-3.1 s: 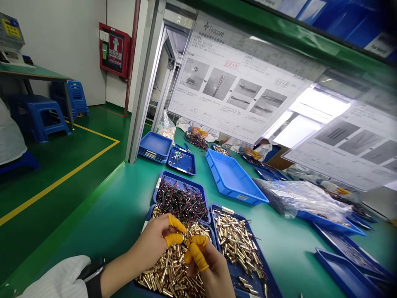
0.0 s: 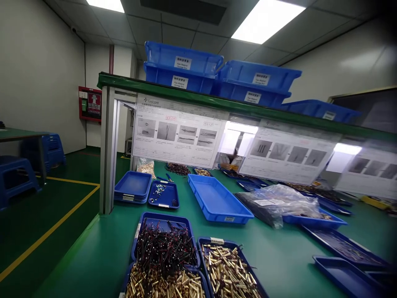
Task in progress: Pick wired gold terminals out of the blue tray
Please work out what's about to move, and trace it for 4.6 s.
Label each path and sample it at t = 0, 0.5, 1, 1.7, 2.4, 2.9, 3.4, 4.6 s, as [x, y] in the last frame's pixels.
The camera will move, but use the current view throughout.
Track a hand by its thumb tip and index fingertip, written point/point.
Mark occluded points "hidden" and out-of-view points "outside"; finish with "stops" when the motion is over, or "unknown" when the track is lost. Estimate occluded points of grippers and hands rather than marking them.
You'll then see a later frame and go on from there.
gold metal terminal tube: hidden hidden hidden hidden hidden hidden [162, 294] outside

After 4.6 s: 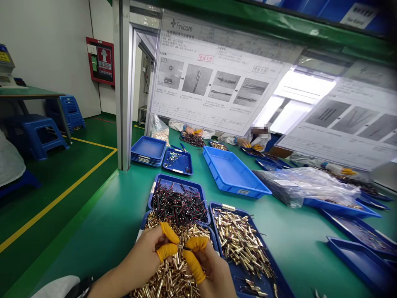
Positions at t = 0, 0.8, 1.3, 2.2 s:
left hand: [177, 248]/[176, 249] [179, 262]/[179, 264] [147, 240]/[163, 242] [185, 256]/[179, 254]
right hand: [185, 254]/[184, 252] [176, 269]/[182, 249] [199, 244]/[194, 245] [178, 256]/[179, 257]

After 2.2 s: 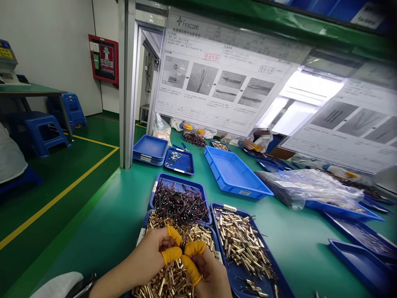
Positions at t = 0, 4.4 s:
left hand: [188, 256]/[181, 253] [180, 237]/[177, 239]

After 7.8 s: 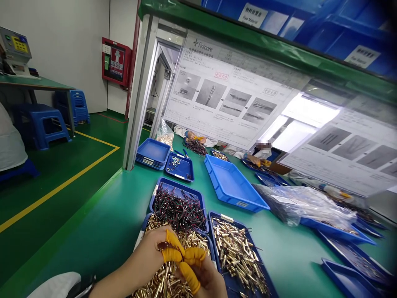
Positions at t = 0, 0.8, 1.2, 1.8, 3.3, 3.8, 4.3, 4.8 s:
thin black and red wire: [182, 257] [191, 252] [187, 254] [185, 260] hidden hidden hidden hidden
left hand: [180, 253]/[183, 259] [167, 251]/[175, 256] [169, 254]/[175, 259] [172, 253]/[176, 260] [173, 269]/[169, 285] [139, 234]/[158, 237] [156, 250]/[176, 261] [177, 259]/[185, 253]
right hand: [181, 264]/[182, 257] [188, 256]/[186, 261] [183, 263]/[182, 263] [186, 266]/[180, 265] unknown

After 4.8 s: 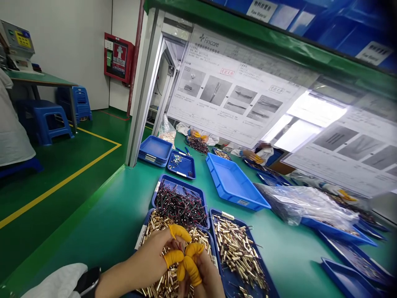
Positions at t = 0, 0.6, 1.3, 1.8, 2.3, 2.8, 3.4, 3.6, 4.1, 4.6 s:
thin black and red wire: [184, 250] [181, 255] [193, 245] [190, 250] [186, 254] [187, 256] [187, 259] [188, 260] hidden hidden
gold metal terminal tube: hidden hidden hidden [177, 244] [181, 251] [181, 253] [181, 255] [182, 257] [210, 250] [235, 244]
left hand: [179, 253]/[186, 247] [181, 248]/[179, 243] [152, 246]/[165, 256] [177, 249]/[180, 250] [180, 252]/[180, 255] [173, 252]/[174, 268] [176, 255]/[175, 267] [174, 251]/[173, 264] [177, 266]/[180, 273] [152, 234]/[165, 237]
right hand: [185, 254]/[178, 260] [181, 261]/[180, 255] [189, 251]/[187, 253] [187, 255]/[187, 259] [187, 257]/[181, 256] [180, 259]/[184, 266] [182, 257]/[186, 266] [195, 259]/[184, 255] unknown

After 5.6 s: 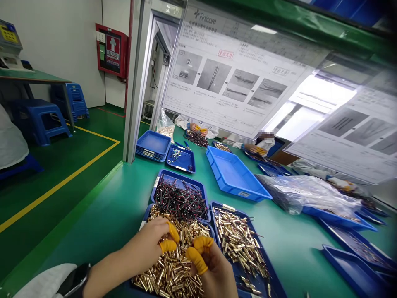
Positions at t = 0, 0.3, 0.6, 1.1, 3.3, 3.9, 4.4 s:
thin black and red wire: [188, 248] [194, 242] [190, 245] [185, 247] hidden hidden hidden
thin black and red wire: hidden hidden hidden hidden [162, 215] [182, 245] [182, 245]
left hand: [166, 243]/[175, 249] [161, 248]/[166, 265] [161, 251]/[174, 262] [171, 241]/[183, 245] [155, 220]/[165, 223] [177, 250]/[183, 241] [181, 252]/[185, 240]
right hand: [188, 247]/[191, 249] [191, 247]/[191, 244] [189, 248]/[189, 257] [185, 252]/[184, 261] unknown

